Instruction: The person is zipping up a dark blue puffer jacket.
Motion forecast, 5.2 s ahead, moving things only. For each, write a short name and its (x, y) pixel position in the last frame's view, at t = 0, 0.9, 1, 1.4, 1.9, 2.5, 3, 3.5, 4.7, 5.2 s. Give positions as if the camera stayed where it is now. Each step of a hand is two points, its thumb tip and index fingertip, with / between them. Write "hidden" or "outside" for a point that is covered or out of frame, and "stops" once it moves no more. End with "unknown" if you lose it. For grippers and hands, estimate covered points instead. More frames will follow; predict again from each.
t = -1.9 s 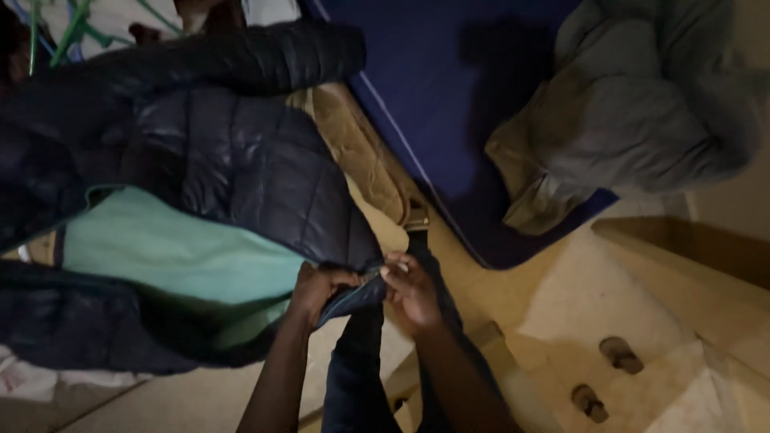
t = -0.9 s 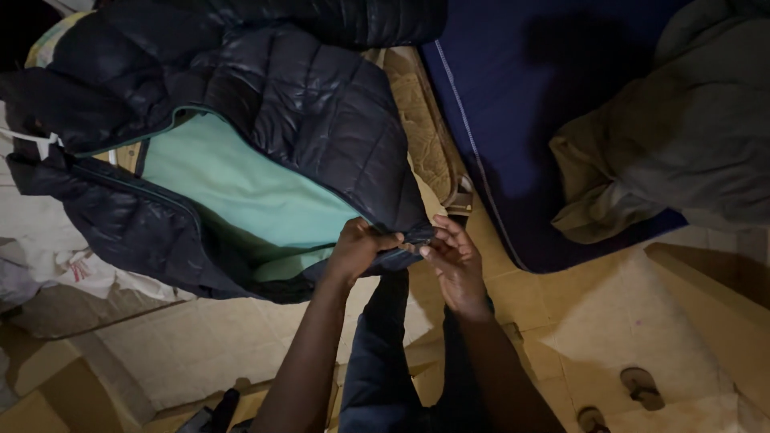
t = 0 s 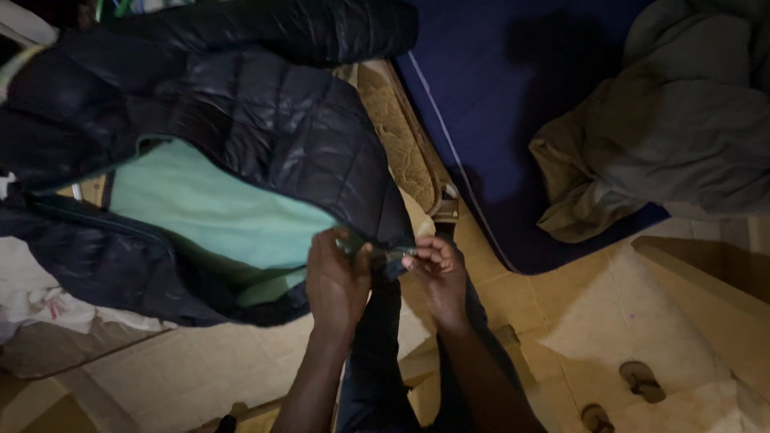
dark blue puffer jacket: (205, 162) (207, 169) (206, 170) (204, 167) (231, 169) (220, 160) (209, 157) (222, 156) (192, 159) (182, 172)
left hand: (373, 251)/(357, 246) (388, 255)/(383, 253) (388, 256)/(382, 254) (398, 259)/(384, 258) (402, 252)/(390, 258) (400, 245)/(392, 246) (400, 245)/(388, 246) (402, 247)/(391, 250) (399, 245)/(386, 248) (370, 204)/(359, 199)
right hand: (406, 258)/(417, 241) (406, 255)/(407, 248) (409, 256)/(406, 250) (407, 256)/(403, 252) (404, 264)/(409, 251) (413, 243)/(412, 241) (413, 250)/(410, 244) (418, 249)/(414, 245) (408, 247)/(404, 244) (422, 242)/(415, 237)

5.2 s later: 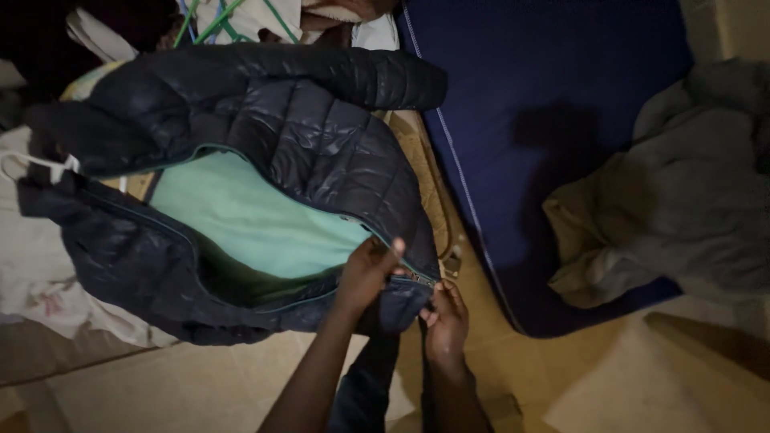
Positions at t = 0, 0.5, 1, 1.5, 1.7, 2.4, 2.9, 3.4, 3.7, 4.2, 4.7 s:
dark blue puffer jacket: (241, 190) (238, 188) (241, 182) (242, 196) (237, 200) (243, 204) stops
left hand: (400, 241)/(388, 236) (332, 212)/(326, 208) (282, 191)/(301, 195) (245, 252)/(257, 245) (264, 260)/(263, 258) (389, 309)/(392, 285) (393, 287)/(386, 283) (405, 292)/(399, 275) (407, 295)/(404, 282) (407, 293)/(398, 285) (409, 283)/(394, 286)
right hand: (439, 284)/(433, 279) (440, 290)/(437, 291) (435, 287)/(427, 289) (439, 274)/(432, 276) (435, 273)/(429, 277) (436, 286)/(431, 286) (435, 288)/(431, 287) (429, 292)/(425, 285) (427, 293)/(426, 286) (420, 289)/(418, 285) (419, 282)/(419, 280)

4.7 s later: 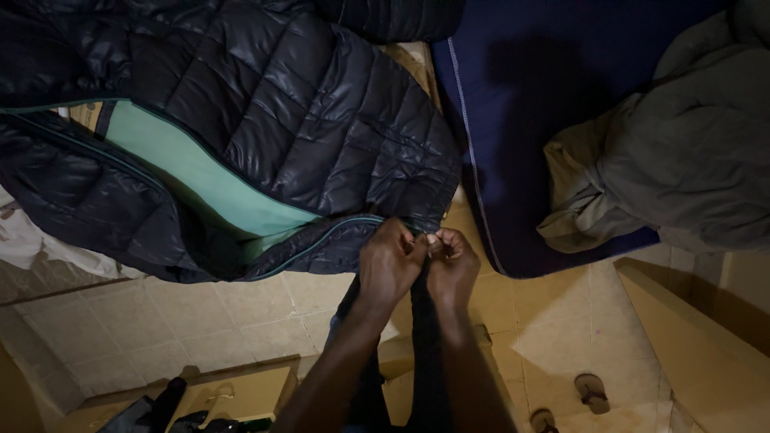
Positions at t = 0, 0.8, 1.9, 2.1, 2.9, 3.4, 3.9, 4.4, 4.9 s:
left hand: (423, 237)/(406, 239) (414, 239)/(408, 242) (416, 245)/(415, 240) (416, 247)/(414, 243) (413, 248)/(413, 246) (413, 249)/(415, 247) (414, 250)/(414, 247) (421, 239)/(414, 228) (423, 241)/(409, 216)
right hand: (432, 234)/(432, 232) (435, 238)/(426, 237) (432, 247)/(430, 247) (432, 249)/(432, 248) (426, 256)/(426, 254) (427, 254)/(424, 248) (425, 256)/(421, 248) (434, 250)/(426, 244) (439, 244)/(431, 242)

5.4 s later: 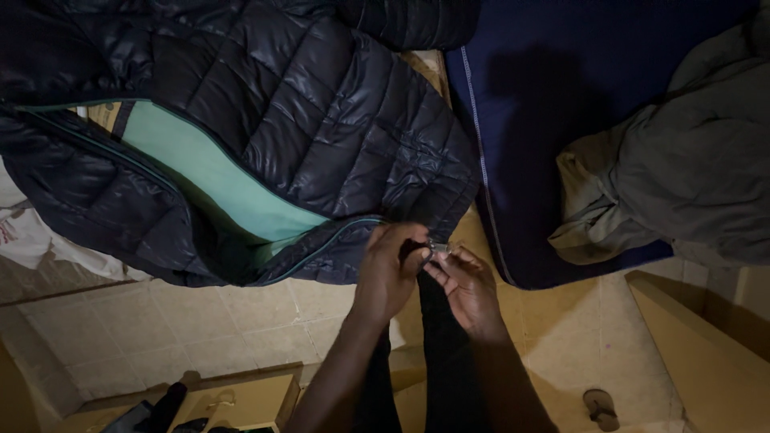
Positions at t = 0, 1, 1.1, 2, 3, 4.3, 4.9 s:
dark blue puffer jacket: (243, 136) (242, 137) (242, 138) (251, 135) (252, 151) (280, 210) (271, 224)
left hand: (427, 251)/(422, 233) (431, 262)/(426, 254) (437, 271)/(436, 263) (446, 229)/(440, 252) (390, 243)/(391, 238) (394, 296)/(398, 294) (398, 307)/(391, 307)
right hand: (444, 253)/(441, 253) (476, 242)/(480, 244) (478, 244)/(480, 244) (461, 246)/(457, 234) (471, 260)/(465, 268) (477, 251)/(468, 251) (442, 283)/(435, 275)

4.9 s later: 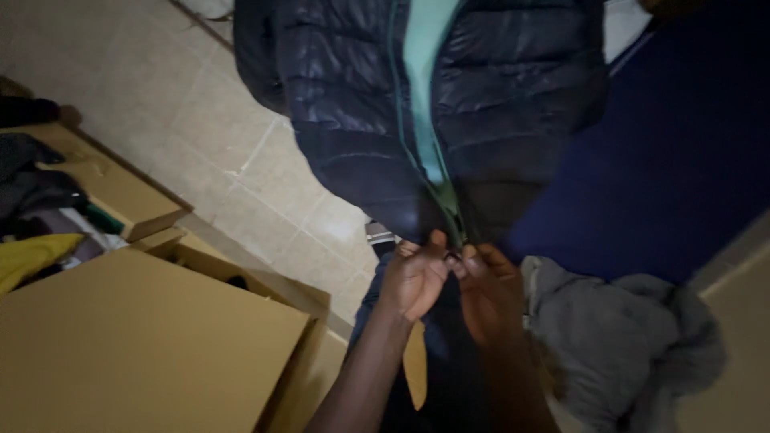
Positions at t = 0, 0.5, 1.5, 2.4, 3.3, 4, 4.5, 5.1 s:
dark blue puffer jacket: (427, 96) (418, 85) (421, 73) (423, 79) (422, 83) (412, 86) (412, 86) (422, 86)
left hand: (435, 242)/(431, 237) (432, 224)/(435, 228) (439, 227)/(432, 231) (437, 227)/(432, 226) (447, 233)/(446, 242) (418, 230)/(422, 243) (421, 227)/(420, 246) (428, 227)/(435, 240)
right hand: (472, 259)/(474, 251) (468, 260)/(460, 265) (466, 256)/(457, 257) (466, 253)/(456, 256) (474, 243)/(460, 248) (453, 262)/(470, 244) (448, 230)/(443, 222) (442, 227)/(442, 218)

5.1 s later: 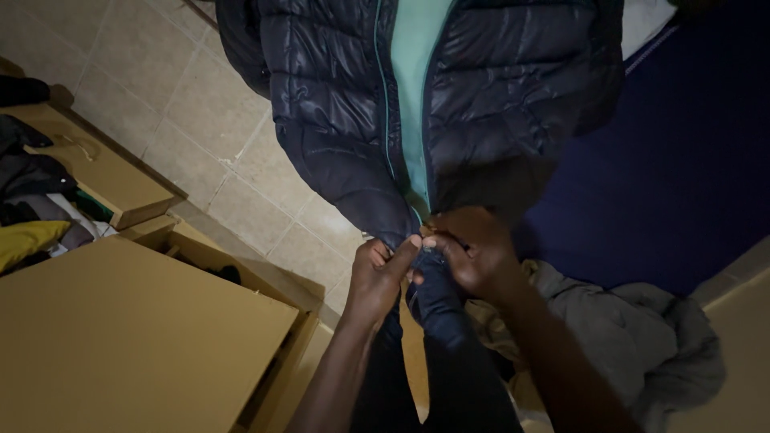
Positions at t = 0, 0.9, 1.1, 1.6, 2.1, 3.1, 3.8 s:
dark blue puffer jacket: (419, 90) (413, 100) (416, 101) (412, 100) (398, 76) (408, 76) (418, 81)
left hand: (416, 237)/(423, 251) (403, 243)/(402, 267) (406, 245)/(397, 264) (402, 243)/(390, 262) (395, 251)/(383, 238) (410, 250)/(395, 233) (401, 254)/(396, 250)
right hand: (430, 239)/(431, 230) (427, 252)/(427, 243) (419, 249)/(422, 243) (415, 235)/(417, 231) (415, 222)/(417, 215) (408, 220)/(410, 213) (405, 224)/(415, 220)

